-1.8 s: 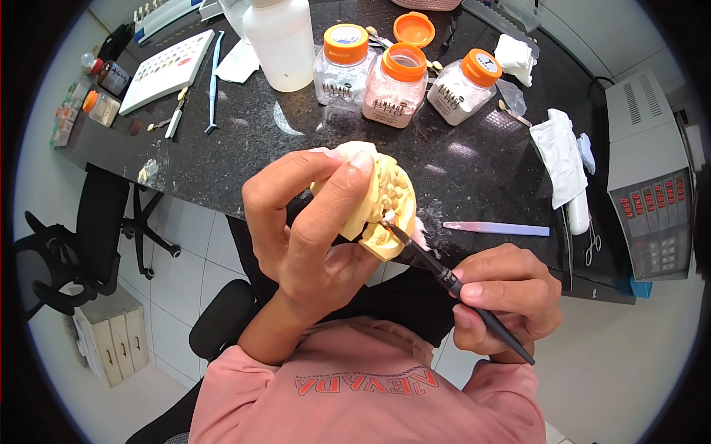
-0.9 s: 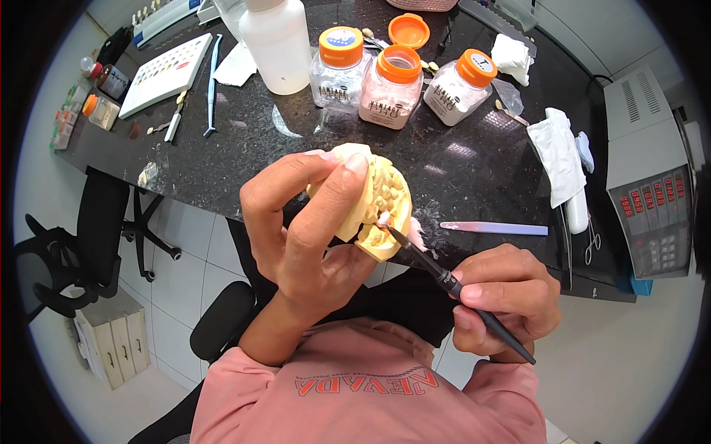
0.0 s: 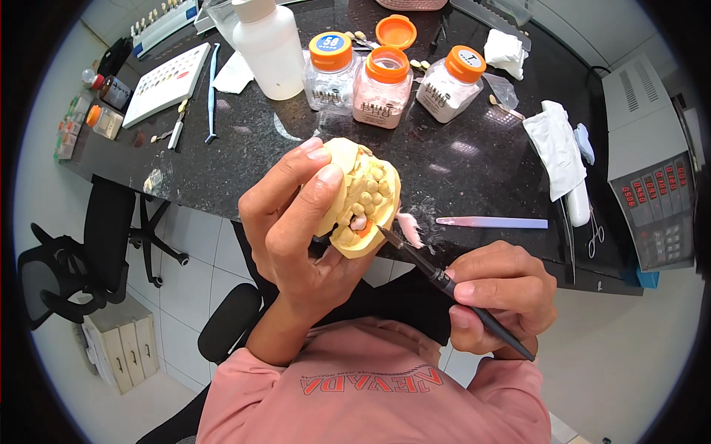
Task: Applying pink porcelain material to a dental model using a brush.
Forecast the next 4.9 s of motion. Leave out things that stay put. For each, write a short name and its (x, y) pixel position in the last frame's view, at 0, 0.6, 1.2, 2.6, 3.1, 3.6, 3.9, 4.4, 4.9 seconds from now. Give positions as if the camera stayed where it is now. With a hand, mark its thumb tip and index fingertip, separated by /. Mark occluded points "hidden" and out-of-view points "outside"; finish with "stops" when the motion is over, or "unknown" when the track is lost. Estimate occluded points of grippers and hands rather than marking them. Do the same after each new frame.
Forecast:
yellow dental model: (362, 198) (335, 197) (359, 198) (365, 203) (348, 205) (366, 220) (375, 231) (383, 214) (357, 192)
black-handled brush: (455, 291) (571, 175) (597, 214) (557, 251) (619, 209) (552, 254) (544, 246) (545, 252) (519, 263)
long folded white tissue: (554, 149) (549, 140) (558, 120) (469, 169) (548, 149) stops
left hand: (389, 200)/(326, 170) (365, 193)/(304, 167) (385, 195)/(334, 170) (393, 200)/(342, 172) (386, 209)/(318, 171) (400, 229)/(327, 182) (417, 246)/(348, 182) (422, 226)/(359, 168) (391, 196)/(319, 158)
right hand: (438, 302)/(460, 283) (542, 162)/(559, 144) (574, 160)/(575, 152) (537, 199)/(537, 167) (610, 154)/(615, 134) (518, 224)/(507, 222) (507, 218)/(499, 224) (584, 275)/(527, 178) (487, 251)/(488, 237)

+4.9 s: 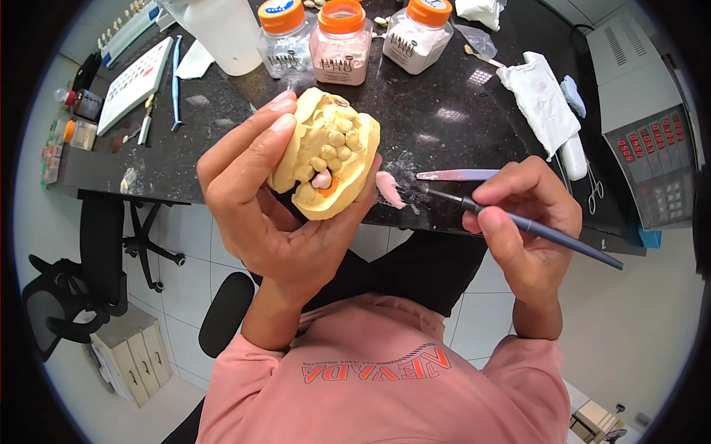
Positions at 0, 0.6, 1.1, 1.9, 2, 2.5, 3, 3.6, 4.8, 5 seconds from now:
yellow dental model: (327, 153) (326, 156) (326, 157) (340, 160) (341, 159) (342, 163) (337, 171) (363, 192) (344, 166) (346, 165)
black-handled brush: (520, 222) (504, 237) (509, 233) (506, 244) (497, 252) (467, 247) (460, 255) (516, 167) (459, 273) (459, 271)
left hand: (368, 157)/(275, 118) (370, 160)/(271, 123) (370, 157)/(269, 124) (374, 163)/(301, 126) (383, 163)/(305, 125) (374, 165)/(299, 129) (382, 168)/(295, 139) (417, 247)/(344, 102) (402, 165)/(281, 155) (397, 161)/(285, 154)
right hand: (483, 210)/(482, 194) (464, 236)/(474, 222) (475, 228)/(486, 217) (489, 269)/(510, 231) (472, 280)/(496, 235) (441, 261)/(472, 232) (445, 272)/(466, 237) (417, 281)/(479, 99) (446, 270)/(463, 243) (444, 269)/(461, 243)

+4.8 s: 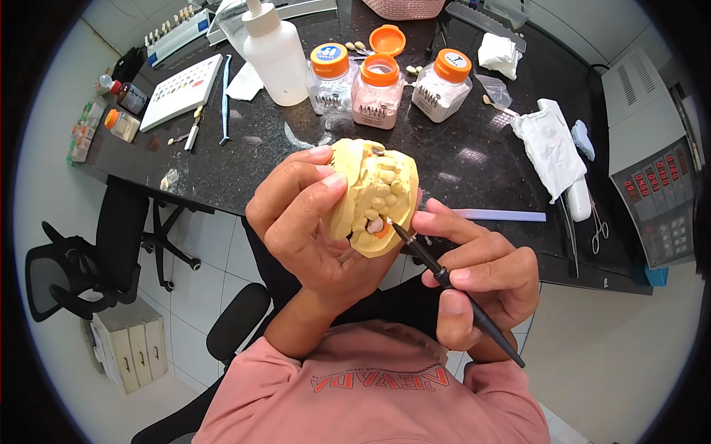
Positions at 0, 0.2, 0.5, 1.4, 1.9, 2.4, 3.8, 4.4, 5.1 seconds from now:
yellow dental model: (373, 196) (375, 196) (373, 199) (373, 199) (374, 199) (373, 200) (369, 203) (367, 199) (284, 203)
black-handled brush: (459, 291) (459, 289) (458, 291) (457, 289) (455, 292) (453, 291) (454, 292) (501, 260) outside
left hand: (420, 200)/(328, 182) (416, 196)/(331, 181) (417, 198)/(331, 183) (417, 198)/(333, 185) (417, 199)/(336, 184) (413, 199)/(335, 187) (414, 198)/(342, 189) (411, 189)/(332, 182) (344, 215)/(233, 184)
right hand: (448, 288)/(463, 266) (447, 287)/(462, 266) (445, 286)/(460, 265) (437, 288)/(460, 265) (437, 292)/(458, 270) (435, 290)/(456, 269) (436, 287)/(460, 269) (474, 282)/(508, 257) outside

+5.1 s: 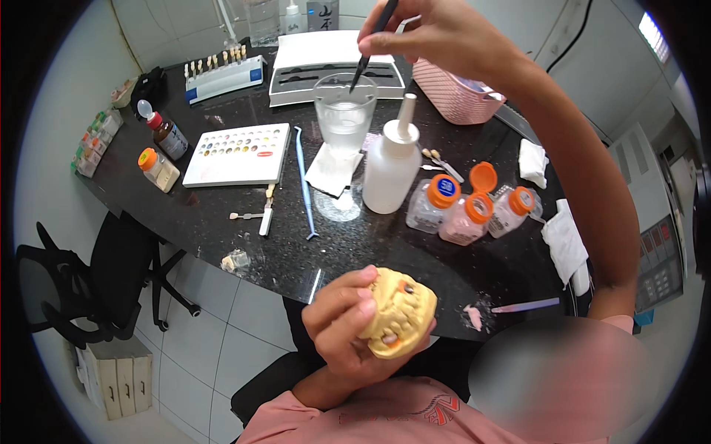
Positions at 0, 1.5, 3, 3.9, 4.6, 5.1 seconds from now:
yellow dental model: (398, 312) (299, 279) (436, 313) (434, 318) stops
black-handled brush: (380, 24) (558, 317) (532, 340) (505, 362) (497, 360) (498, 360)
left hand: (433, 316)/(367, 302) (335, 272)/(250, 262) (459, 301)/(412, 301) (456, 300)/(420, 316) (450, 299)/(424, 319) (449, 300)/(420, 319)
right hand: (364, 44)/(375, 42) (547, 320)/(544, 284) (513, 340)/(522, 332) (493, 369)/(513, 355) (483, 364)/(503, 353) (484, 363)/(504, 353)

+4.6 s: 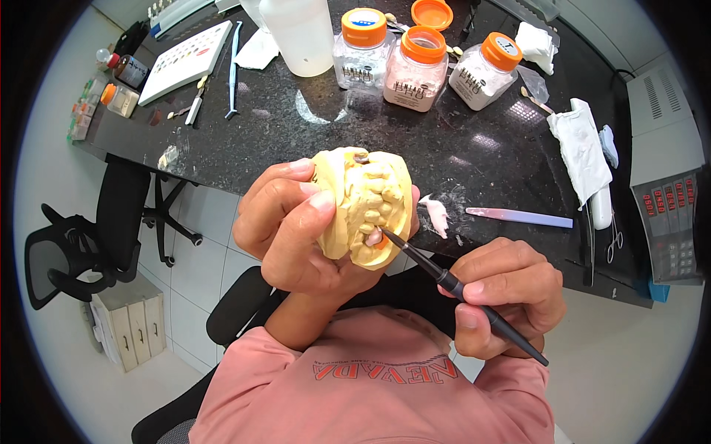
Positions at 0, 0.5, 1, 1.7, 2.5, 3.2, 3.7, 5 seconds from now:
black-handled brush: (467, 294) (468, 295) (474, 295) (477, 296) (480, 299) (482, 299) (481, 297) (547, 285)
left hand: (406, 189)/(316, 194) (405, 190)/(312, 196) (402, 192)/(306, 208) (405, 193)/(315, 214) (406, 190)/(319, 213) (408, 195)/(317, 215) (413, 196)/(329, 223) (411, 193)/(321, 201)
right hand: (447, 296)/(475, 284) (450, 296)/(478, 284) (464, 303)/(487, 279) (463, 303)/(486, 283) (470, 308)/(491, 284) (473, 306)/(491, 281) (463, 298)/(481, 283) (563, 317)/(553, 258)

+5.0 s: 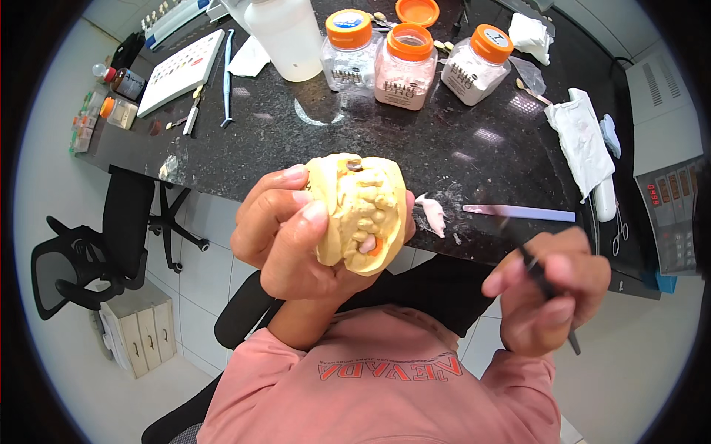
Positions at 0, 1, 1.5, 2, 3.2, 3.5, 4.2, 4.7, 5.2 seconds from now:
yellow dental model: (358, 212) (366, 198) (335, 161) (376, 199) (354, 197) (355, 200) (357, 203) (360, 201) (358, 207)
black-handled brush: (544, 284) (587, 274) (491, 264) (525, 305) (534, 277) (526, 274) (528, 271) (526, 271) (487, 299)
long folded white tissue: (581, 142) (551, 135) (386, 184) (466, 176) (583, 142) stops
left hand: (403, 192)/(305, 206) (418, 187)/(327, 180) (414, 208)/(327, 179) (406, 186)/(351, 164) (402, 187)/(302, 171) (403, 189)/(293, 177) (410, 194)/(291, 176) (414, 192)/(301, 174) (411, 193)/(308, 191)
right hand: (562, 319)/(551, 255) (559, 195)/(570, 170) (402, 251)/(391, 216) (488, 221)/(499, 197) (488, 261)/(502, 249) (484, 259)/(498, 251) (488, 259)/(500, 250) (486, 263)/(497, 248) (452, 314)/(488, 286)

